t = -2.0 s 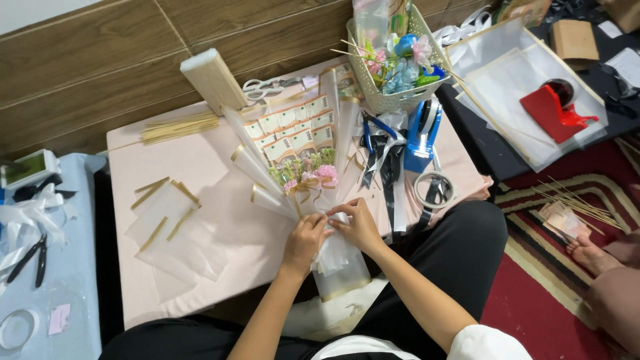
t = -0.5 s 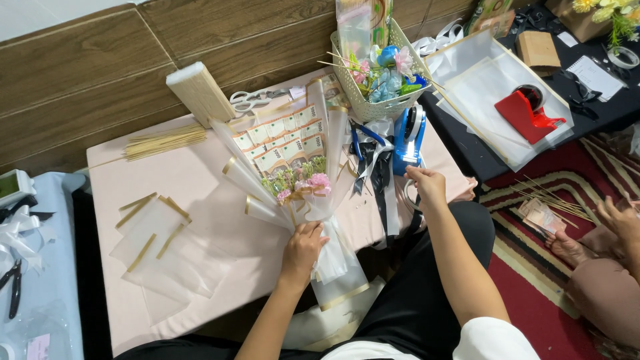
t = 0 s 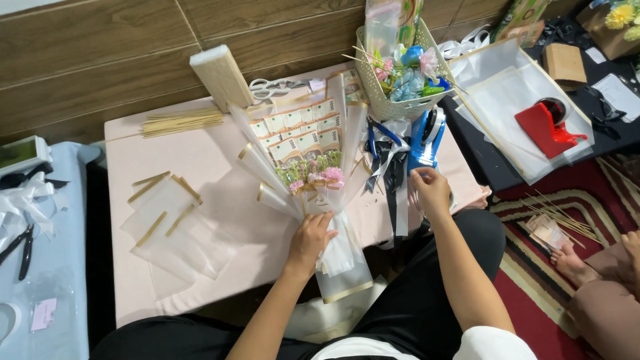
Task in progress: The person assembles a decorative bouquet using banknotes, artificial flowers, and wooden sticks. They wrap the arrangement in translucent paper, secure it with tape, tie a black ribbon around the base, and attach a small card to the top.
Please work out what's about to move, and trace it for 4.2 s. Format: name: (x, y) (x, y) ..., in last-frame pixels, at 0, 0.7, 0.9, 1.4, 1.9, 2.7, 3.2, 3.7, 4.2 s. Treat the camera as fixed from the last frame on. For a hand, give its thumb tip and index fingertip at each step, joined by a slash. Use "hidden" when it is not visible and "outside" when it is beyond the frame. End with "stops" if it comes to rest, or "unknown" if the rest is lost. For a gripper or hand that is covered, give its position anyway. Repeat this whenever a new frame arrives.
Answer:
piece of clear tape: (413, 172) (342, 216) (340, 218) hidden hidden hidden hidden hidden hidden
piece of clear tape: hidden hidden hidden hidden hidden (432, 144) (423, 169) (407, 180) (324, 228)
right hand: (412, 173)/(411, 170) (342, 219)/(346, 204) (342, 220)/(346, 205) (345, 220)/(347, 201) (351, 221)/(361, 218) (434, 147)/(433, 152) (420, 172)/(421, 176) (406, 185)/(407, 186) (326, 232)/(324, 231)

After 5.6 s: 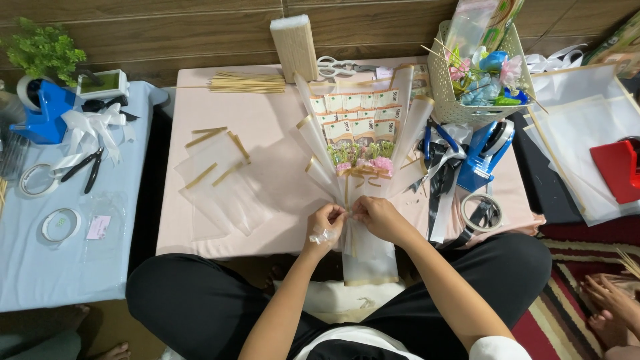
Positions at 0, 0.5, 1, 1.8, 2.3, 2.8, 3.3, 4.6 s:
left hand: (346, 214)/(344, 213) (342, 214)/(341, 215) (342, 213)/(340, 215) (338, 218)/(337, 217) (358, 216)/(353, 207) (366, 220)/(362, 203) (368, 221)/(366, 205) (365, 225)/(320, 204)
right hand: (354, 216)/(356, 212) (357, 212)/(355, 205) (355, 212)/(358, 203) (359, 213)/(359, 210) (366, 212)/(359, 203) (372, 218)/(369, 200) (376, 215)/(372, 201) (356, 212)/(365, 200)

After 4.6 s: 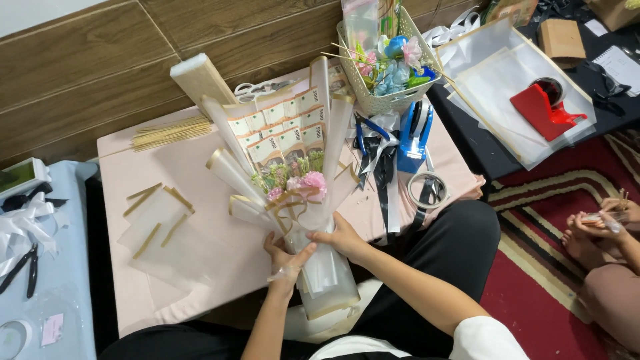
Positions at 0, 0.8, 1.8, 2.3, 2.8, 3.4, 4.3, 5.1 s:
banknote and flower bouquet in translucent wrap: (293, 186) (179, 193) (146, 195) (127, 199) (61, 223) (68, 222) (71, 218) (30, 236)
black ribbon strip: hidden (377, 177) (374, 185) (343, 162) (242, 205) (290, 215) (294, 220) (289, 211)
left hand: (318, 241)/(273, 233) (220, 249)/(210, 232) (194, 247)/(180, 228) (184, 239)/(165, 231) (136, 249)/(114, 244) (139, 252)/(117, 249) (142, 247)/(115, 241) (108, 264)/(117, 262)
right hand: (303, 233)/(312, 217) (366, 174)/(373, 157) (365, 157)/(377, 156) (354, 147)/(353, 142) (267, 190)/(268, 188) (334, 192)/(346, 175) (267, 262)/(261, 232) (269, 209)/(269, 206)

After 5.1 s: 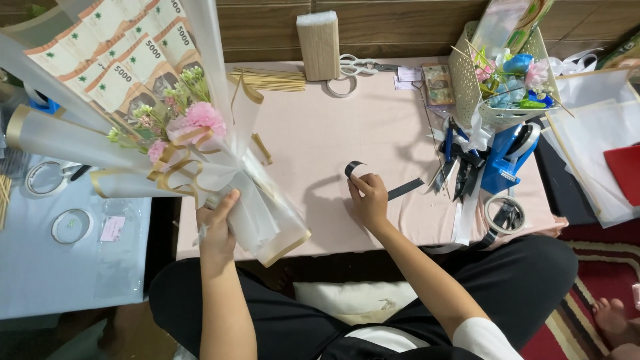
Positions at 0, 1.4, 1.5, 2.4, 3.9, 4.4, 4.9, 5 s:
banknote and flower bouquet in translucent wrap: (180, 130) (278, 139) (287, 139) (382, 149) (357, 158) stops
black ribbon strip: (372, 188) (365, 182) (366, 182) (331, 182) (325, 197) (327, 198) (376, 206) (377, 203)
left hand: (236, 180)/(235, 182) (305, 197)/(283, 173) (314, 196)/(291, 174) (400, 199)/(364, 182) (323, 200)/(309, 184) (327, 200)/(316, 185) (354, 207)/(356, 202) (353, 206)/(357, 207)
right hand: (351, 181)/(352, 178) (427, 176)/(426, 164) (422, 181)/(422, 169) (394, 193)/(400, 183) (365, 201)/(374, 193) (364, 202)/(383, 191) (371, 199)/(379, 204) (392, 187)/(379, 199)

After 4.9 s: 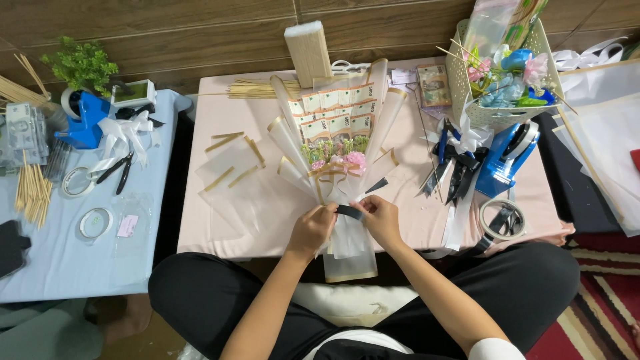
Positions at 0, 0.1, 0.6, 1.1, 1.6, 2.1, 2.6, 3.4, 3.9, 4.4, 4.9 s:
black ribbon strip: (349, 211) (350, 208) (357, 204) (364, 202) (368, 202) (371, 203) (370, 204) stops
piece of clear tape: hidden hidden hidden hidden hidden hidden (503, 175) (496, 187) (426, 189) (371, 207) (366, 204)
left hand: (334, 211)/(334, 206) (333, 211)/(336, 211) (336, 212)/(343, 212) (352, 207)/(353, 211) (354, 211)/(368, 206) stops
right hand: (351, 203)/(361, 209) (372, 192)/(361, 204) (361, 207)/(363, 197) (364, 206)/(365, 198) (365, 207)/(367, 200) (515, 179)/(518, 178) (511, 171)/(509, 174) (489, 193)/(490, 194) (425, 188)/(429, 185) (373, 206)/(375, 205) (370, 203)/(366, 203)

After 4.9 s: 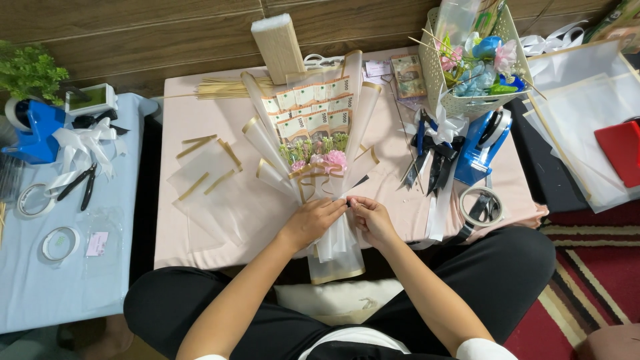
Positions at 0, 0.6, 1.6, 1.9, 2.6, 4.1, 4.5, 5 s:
black ribbon strip: (348, 202) (346, 204) (354, 188) (356, 191) (361, 200) (332, 207) (331, 206) (338, 204)
left hand: (333, 211)/(347, 206) (332, 210)/(348, 204) (333, 209)/(346, 206) (335, 208)/(343, 209) (337, 212)/(344, 209) (330, 217)/(331, 204) (328, 218)/(330, 201) (329, 218)/(333, 209)
right hand: (353, 200)/(349, 199) (348, 206)/(346, 199) (359, 179)/(365, 180) (364, 187)/(370, 184) (371, 197)/(374, 196) (338, 205)/(337, 203) (339, 213)/(334, 196) (344, 220)/(336, 205)

